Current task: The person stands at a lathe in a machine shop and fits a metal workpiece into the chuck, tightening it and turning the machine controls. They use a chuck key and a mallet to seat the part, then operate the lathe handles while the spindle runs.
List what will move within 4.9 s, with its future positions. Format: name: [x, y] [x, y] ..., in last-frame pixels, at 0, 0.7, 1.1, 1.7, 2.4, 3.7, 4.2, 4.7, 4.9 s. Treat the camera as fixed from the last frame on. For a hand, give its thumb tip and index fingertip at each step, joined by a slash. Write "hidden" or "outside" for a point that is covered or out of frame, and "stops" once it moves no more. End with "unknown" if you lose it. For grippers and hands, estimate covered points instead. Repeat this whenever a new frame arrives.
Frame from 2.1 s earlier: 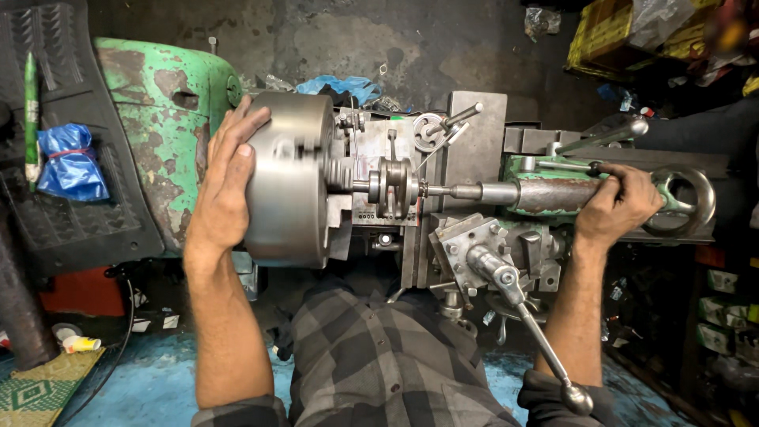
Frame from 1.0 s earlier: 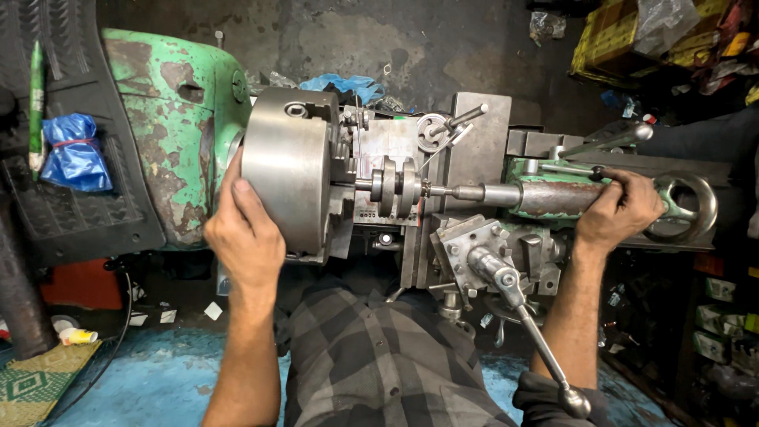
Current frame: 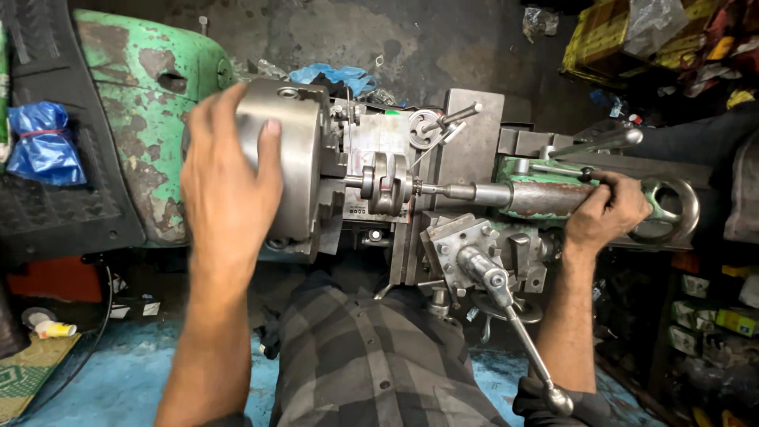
blue-headed hammer: [6, 326] [6, 326] [6, 326] outside [421, 357] [268, 315] outside outside [1, 301]
left hand: [272, 126]/[237, 89] [262, 183]/[227, 163] [100, 250]/outside [18, 232]/outside [300, 283]/[287, 265] [316, 312]/[298, 271] [10, 217]/outside [11, 260]/outside [163, 277]/[151, 275]
right hand: [601, 189]/[593, 180] [599, 188]/[615, 167] [651, 343]/[659, 333] outside [411, 297]/[415, 278] [456, 327]/[487, 266] [669, 207]/[721, 195] [687, 183]/[687, 176] [687, 181]/[692, 179]

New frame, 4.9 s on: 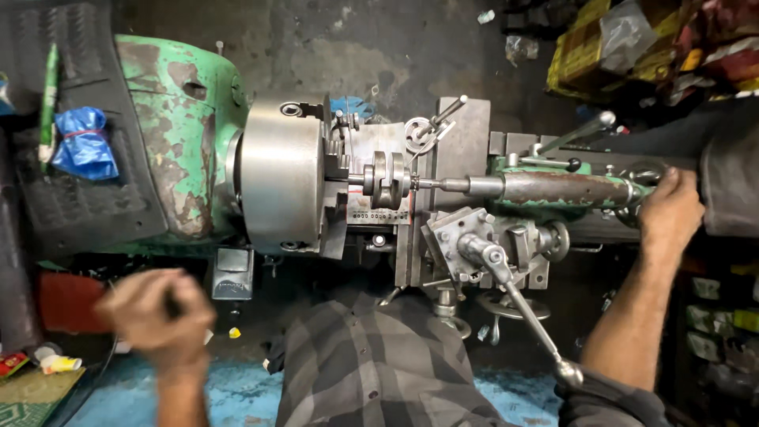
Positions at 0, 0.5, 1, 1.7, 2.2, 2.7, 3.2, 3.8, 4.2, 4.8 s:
tailstock lock lever with black knob: [547, 163] [546, 159] [545, 161] [545, 154] [545, 154] [545, 154] [545, 154] [537, 140] [534, 141] [547, 136]
left hand: [178, 280]/[168, 276] [224, 266]/[199, 265] [251, 282]/[207, 262] [261, 275]/[218, 271] [262, 276]/[220, 273] [262, 274]/[216, 267] [261, 271]/[216, 267] [254, 279]/[209, 253] [257, 280]/[220, 258] [258, 279]/[218, 257]
right hand: [671, 169]/[676, 167] [588, 174]/[587, 160] [588, 180]/[578, 172] [443, 170]/[410, 127] [431, 158]/[411, 122] [432, 153]/[410, 129] [457, 143]/[448, 114] [541, 142]/[538, 128] [542, 141]/[534, 132] [552, 148]/[542, 135]

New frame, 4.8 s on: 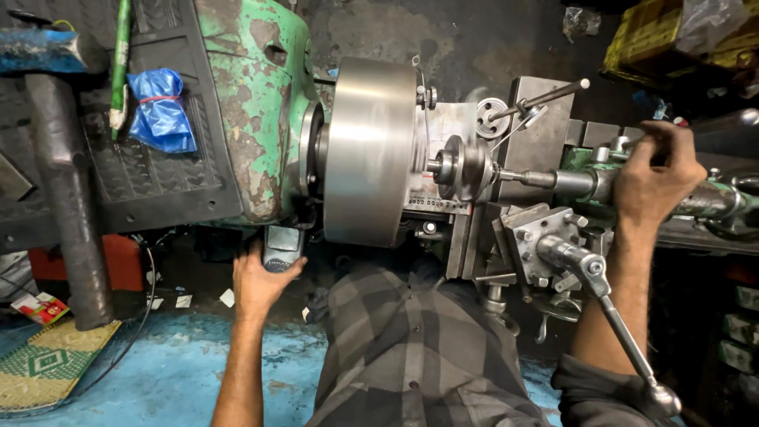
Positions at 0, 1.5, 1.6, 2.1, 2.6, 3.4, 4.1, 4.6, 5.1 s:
tailstock lock lever with black knob: [652, 136] [632, 142] [629, 141] [635, 141] stops
left hand: [303, 262]/[263, 237] [349, 260]/[324, 240] [360, 234]/[346, 196] [354, 92]/[354, 52] [348, 95]/[351, 59] [352, 92]/[353, 56] [348, 90]/[355, 54] [333, 146]/[324, 102] [321, 91]/[306, 77]
right hand: [654, 150]/[645, 134] [649, 143]/[638, 132] [640, 142]/[629, 133] [642, 137]/[635, 129] [646, 147]/[633, 142] [650, 148]/[635, 140] [648, 149]/[634, 144] [650, 149]/[637, 143] [651, 145]/[639, 137]

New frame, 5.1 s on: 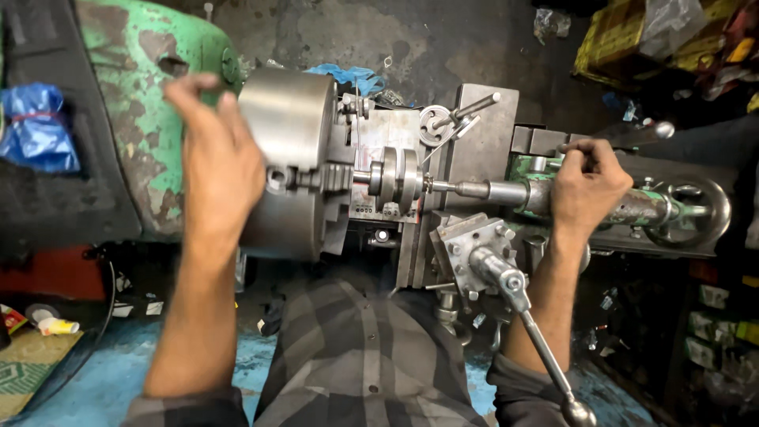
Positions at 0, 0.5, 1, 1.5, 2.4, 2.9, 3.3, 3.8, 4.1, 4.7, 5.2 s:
round steel lathe chuck: [286, 165] [279, 182] [279, 182] [279, 182] [285, 170] [283, 162] stops
blue-headed hammer: outside outside outside [446, 413] [633, 401] [353, 340] outside outside outside stops
left hand: [226, 104]/[209, 90] [227, 195]/[175, 169] outside [320, 375]/[317, 350] [278, 171]/[234, 135] [352, 378]/[339, 300] [56, 295]/[14, 254] [8, 253]/outside [149, 307]/[149, 302] [220, 257]/[193, 243] [241, 267]/[198, 242]
right hand: [581, 154]/[570, 146] [636, 233]/[639, 226] outside [414, 362]/[406, 335] [592, 355]/[667, 347] [404, 379]/[411, 289] [720, 253]/[747, 238] [747, 221]/[730, 212] [736, 206]/[716, 206] [716, 191]/[698, 199] [738, 197]/[727, 186]

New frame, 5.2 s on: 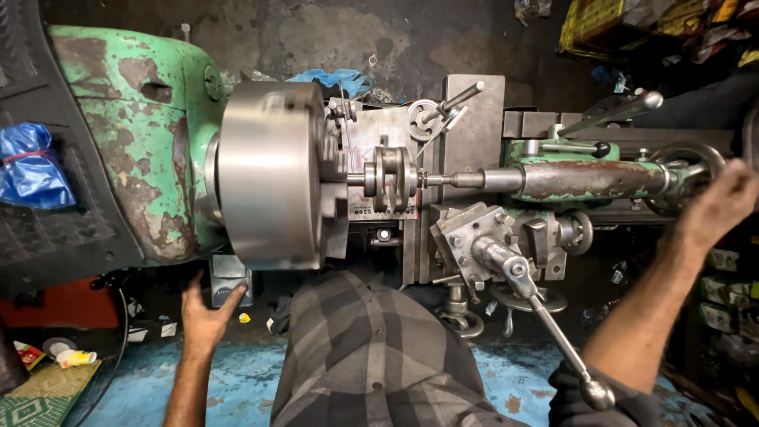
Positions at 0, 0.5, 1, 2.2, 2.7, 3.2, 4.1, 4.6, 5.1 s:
tailstock lock lever with black knob: [570, 148] [570, 148] [570, 148] [566, 145] [503, 144] [484, 146] stops
left hand: [245, 285]/[201, 264] [251, 294]/[207, 265] [262, 282]/[209, 268] [261, 283]/[208, 268] [261, 281]/[209, 270] [258, 281]/[212, 275] [267, 272]/[228, 254] [227, 159]/[221, 100] [222, 143]/[221, 96]
right hand: [738, 164]/[726, 153] [744, 168]/[713, 165] [622, 154]/[627, 143] [592, 143]/[589, 130] [504, 154]/[511, 151] [459, 149]/[478, 150] [469, 144]/[492, 142] [509, 136]/[522, 147] [516, 136]/[527, 145]

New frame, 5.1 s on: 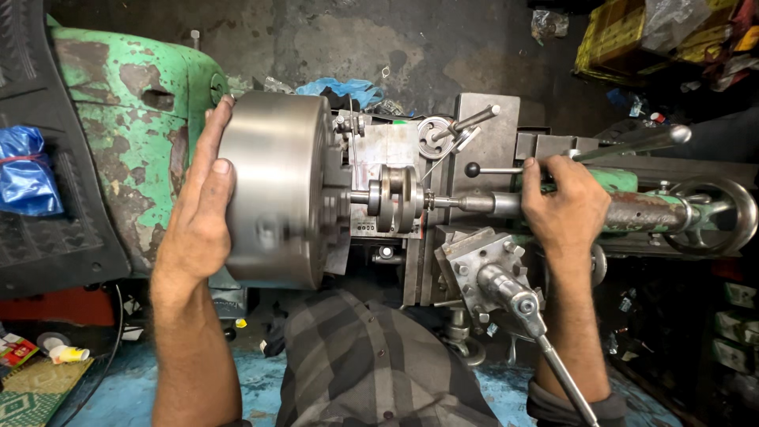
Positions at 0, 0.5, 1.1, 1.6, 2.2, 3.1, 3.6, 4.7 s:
round steel lathe chuck: [275, 190] [274, 191] [271, 190] [273, 190] [272, 188] [276, 187] [277, 185] [292, 162]
small steel crankshaft workpiece: [396, 198] [395, 199] [395, 200] [395, 199] [395, 197] [395, 197] [397, 193] [397, 176]
tailstock lock lever with black knob: [498, 170] [498, 171] [499, 171] [500, 171] [501, 172] [505, 176] [501, 177] [508, 204]
left hand: [219, 158]/[224, 107] [217, 162]/[223, 107] [224, 252]/[194, 224] [228, 228]/[204, 205] [253, 287]/[240, 273] [233, 231]/[221, 234] [263, 281]/[247, 244] [245, 249]/[256, 256]
right hand: [531, 161]/[542, 171] [531, 161]/[540, 172] [535, 160]/[547, 172] [537, 160]/[547, 174] [537, 161]/[548, 169] [542, 160]/[551, 168] [539, 160]/[549, 170] [666, 362]/[646, 354]

